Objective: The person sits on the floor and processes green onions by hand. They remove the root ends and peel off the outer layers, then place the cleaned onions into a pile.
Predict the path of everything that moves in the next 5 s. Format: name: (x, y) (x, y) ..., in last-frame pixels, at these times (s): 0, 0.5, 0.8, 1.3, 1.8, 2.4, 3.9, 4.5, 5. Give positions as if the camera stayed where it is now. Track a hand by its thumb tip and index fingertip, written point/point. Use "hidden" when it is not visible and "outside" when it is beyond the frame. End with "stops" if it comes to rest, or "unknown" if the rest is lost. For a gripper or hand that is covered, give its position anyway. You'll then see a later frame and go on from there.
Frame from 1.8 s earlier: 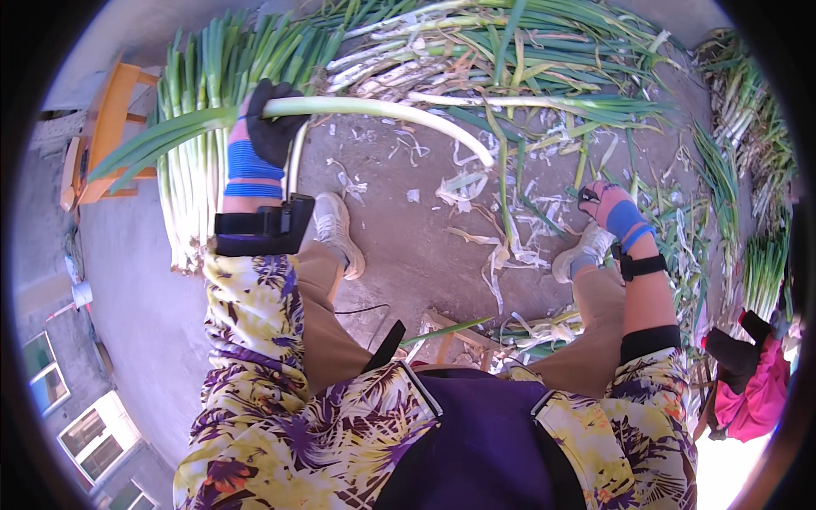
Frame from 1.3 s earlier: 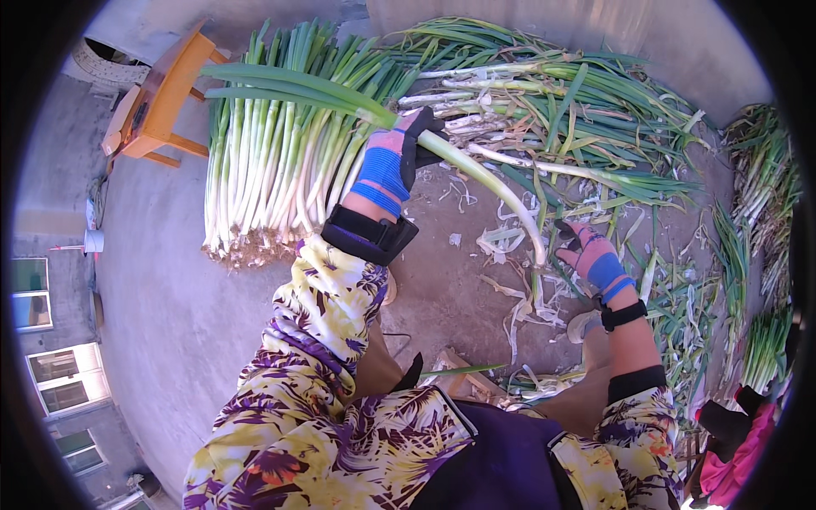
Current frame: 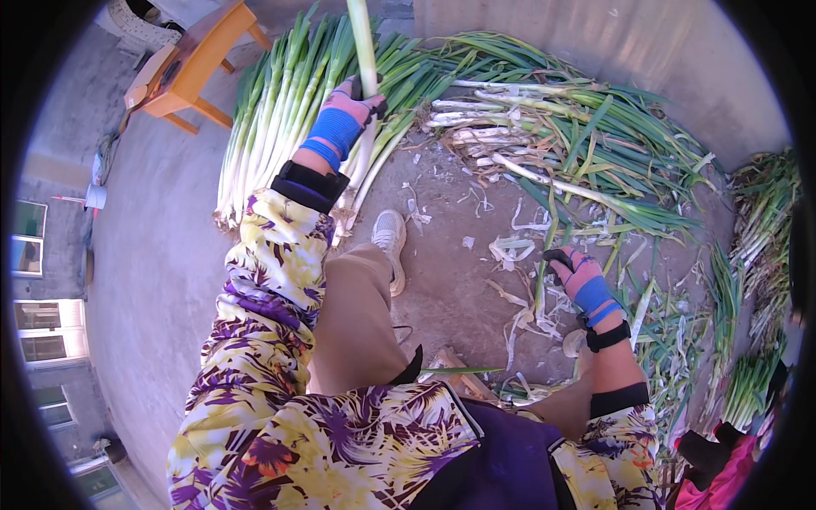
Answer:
peeled green onion: (361, 28) (293, 84) (309, 82) (305, 97) (294, 113) (294, 113) hidden hidden hidden
left hand: (382, 98)/(376, 85) (285, 148)/(276, 137) (294, 148)/(285, 134) (298, 164)/(289, 156) (281, 181)/(275, 179) (291, 239)/(286, 234) (279, 241)/(284, 202) (288, 243)/(296, 214) (302, 242)/(309, 212)
right hand: (552, 264)/(556, 254) (552, 266)/(560, 257) (544, 266)/(552, 259) (539, 275)/(547, 270) (545, 271)/(551, 268) (551, 277)/(561, 268) (763, 310)/(756, 295) (725, 363)/(719, 350) (713, 405)/(705, 389)

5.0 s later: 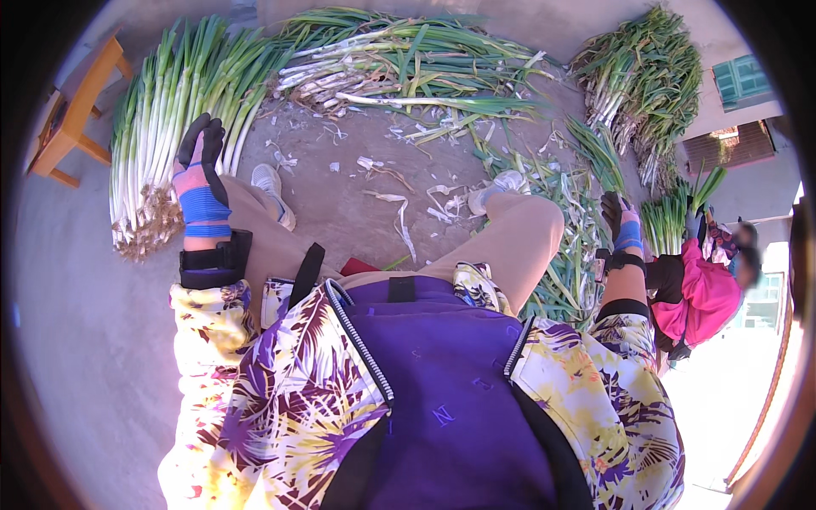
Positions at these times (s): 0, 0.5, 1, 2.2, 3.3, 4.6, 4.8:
left hand: (204, 131)/(206, 117) (205, 129)/(207, 118) (212, 126)/(213, 113) (234, 128)/(238, 113) (221, 120)/(228, 104) (214, 104)/(222, 90) (242, 82)/(251, 69)
right hand: (623, 196)/(606, 191) (571, 212)/(561, 212) (556, 219)/(552, 220) (527, 275)/(535, 278) (521, 284)/(521, 282) (495, 282)/(496, 279) (494, 286)/(493, 283)

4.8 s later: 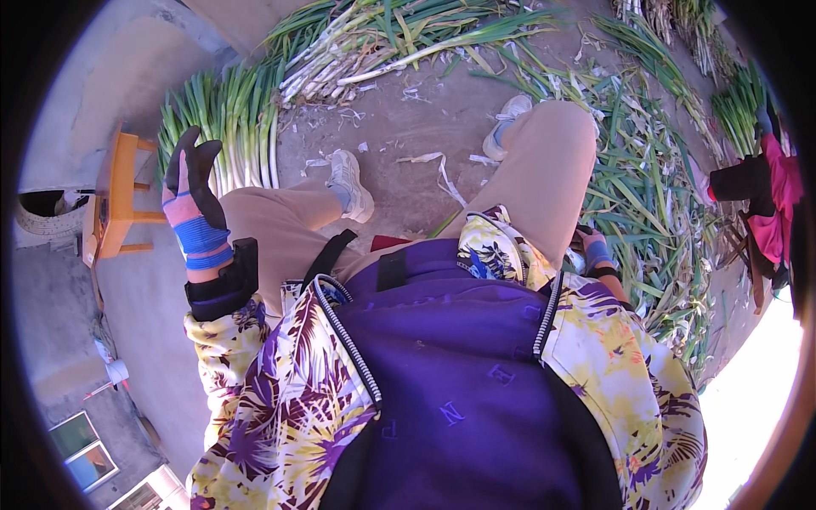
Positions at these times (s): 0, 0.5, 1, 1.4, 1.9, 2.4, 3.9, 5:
unpeeled green onion: (446, 46) (446, 46) (446, 46) (446, 46) (446, 46) (446, 46) (433, 46) (412, 115)
left hand: (183, 152)/(193, 132) (188, 156)/(201, 135) (190, 152)/(203, 129) (201, 155)/(211, 132) (190, 172)/(217, 149) (176, 176)/(195, 150) (338, 59)/(358, 52) (318, 56)/(339, 42)
right hand: (574, 228)/(573, 225) (578, 232)/(578, 232) (579, 228)/(578, 228) (598, 211)/(595, 227) (603, 220)/(606, 216) (658, 165)/(657, 168) (424, 75)/(436, 68) (372, 121)/(379, 111)

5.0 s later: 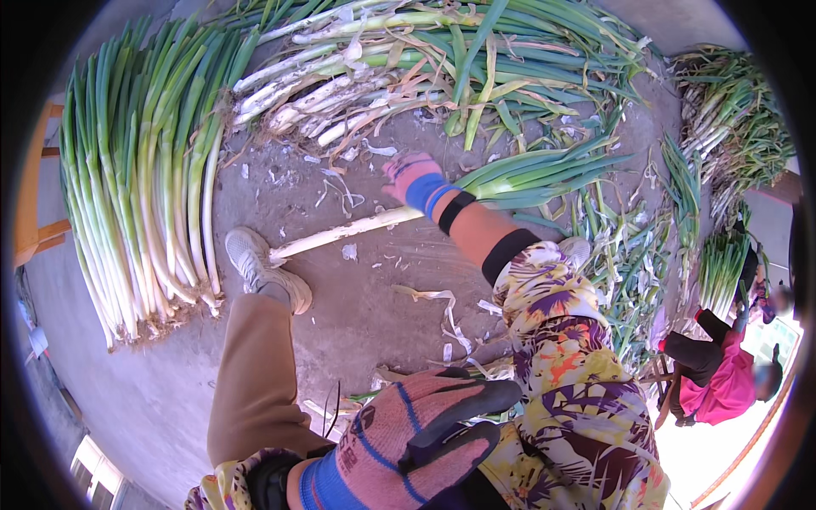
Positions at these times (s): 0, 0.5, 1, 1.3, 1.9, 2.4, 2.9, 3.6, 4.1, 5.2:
small bunch of unpeeled green onions: (440, 22) (440, 22) (440, 22) (440, 22) (440, 22) (415, 22) (413, 24) (410, 22) (411, 21) (426, 77)
left hand: (468, 442)/(492, 398) (472, 430)/(494, 382) (484, 416)/(511, 373) (469, 400)/(496, 352) (406, 345)/(430, 278) (399, 335)/(415, 261) (408, 336)/(412, 257) (408, 342)/(411, 261) (405, 349)/(419, 272) (404, 366)/(430, 287)
right hand: (382, 188)/(392, 171) (475, 109)/(478, 113) (518, 90)/(525, 85) (442, 41)/(452, 12) (414, 33)/outside (412, 32)/outside (413, 34)/(401, 2) (410, 33)/(399, 0) (410, 33)/(399, 2) (442, 109)/(430, 84)

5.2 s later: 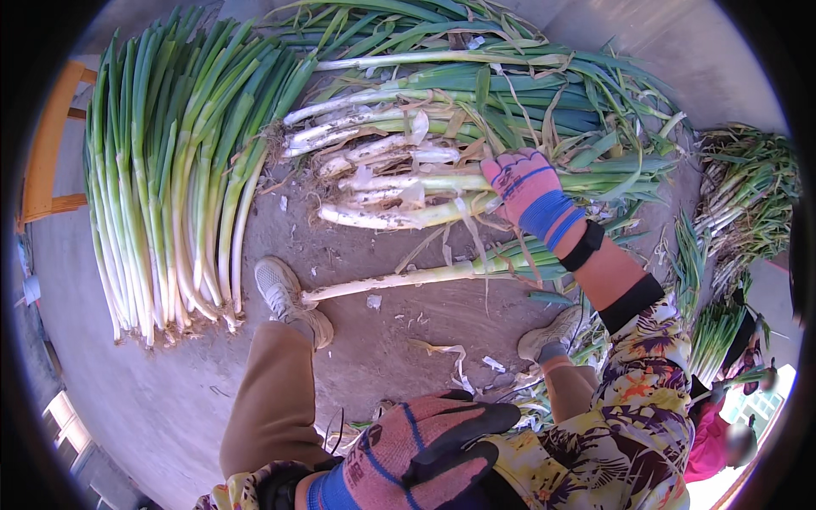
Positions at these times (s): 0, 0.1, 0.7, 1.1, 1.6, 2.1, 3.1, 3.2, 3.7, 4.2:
small bunch of unpeeled green onions: (504, 191) (485, 219) (464, 242) stops
unpeeled green onion: (446, 96) (446, 96) (446, 96) (453, 98) (463, 119) (512, 207) (496, 231) stops
right hand: (498, 197)/(493, 172) (479, 222)/(471, 201) (429, 256)/(424, 220) (442, 117)/(451, 78) (464, 131)/(466, 107) (518, 211)/(519, 197) (499, 199)/(495, 168) (492, 179)/(489, 149) (468, 137)/(456, 103) (463, 140)/(458, 111)

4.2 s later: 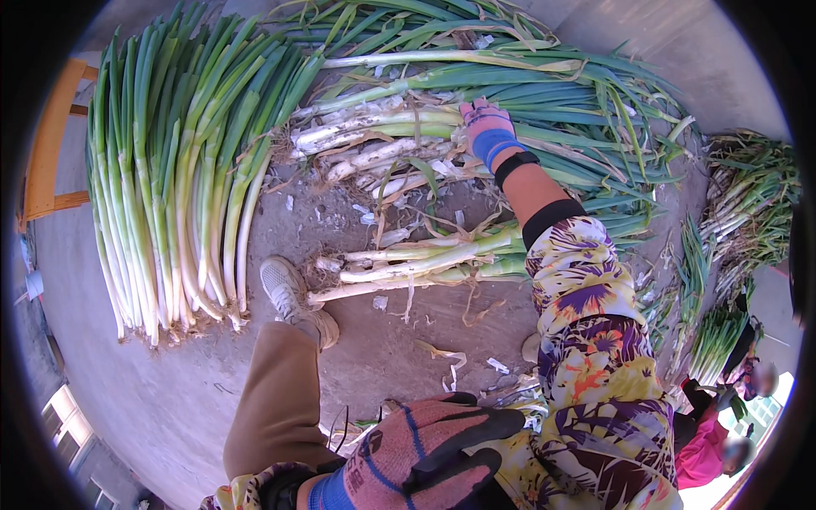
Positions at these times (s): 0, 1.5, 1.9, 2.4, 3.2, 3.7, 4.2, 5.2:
handful of unpeeled green onions: (474, 125) (477, 168) (477, 168) (477, 168) (477, 168) (477, 168) (477, 168) hidden
long unpeeled green onion: (485, 57) (469, 69) (524, 91) (500, 192) (500, 192) (500, 192) (500, 192) hidden
large bunch of unpeeled green onions: hidden (484, 104) (484, 104) (484, 104) (486, 113) (498, 146) (479, 149) (332, 137)
left hand: (468, 468)/(496, 425) (450, 448)/(467, 391) (455, 458)/(480, 406) (455, 455)/(474, 404) (453, 413)/(464, 356) (448, 435)/(473, 389) (379, 392)/(398, 327) (271, 394)/(280, 332)
right hand: (473, 141)/(469, 111) (470, 94)/(466, 63) (534, 101)/(532, 85) (511, 172)/(509, 132) (458, 109)/(482, 84) (475, 138)/(502, 122) (481, 160)/(508, 139) (248, 155)/(260, 141)

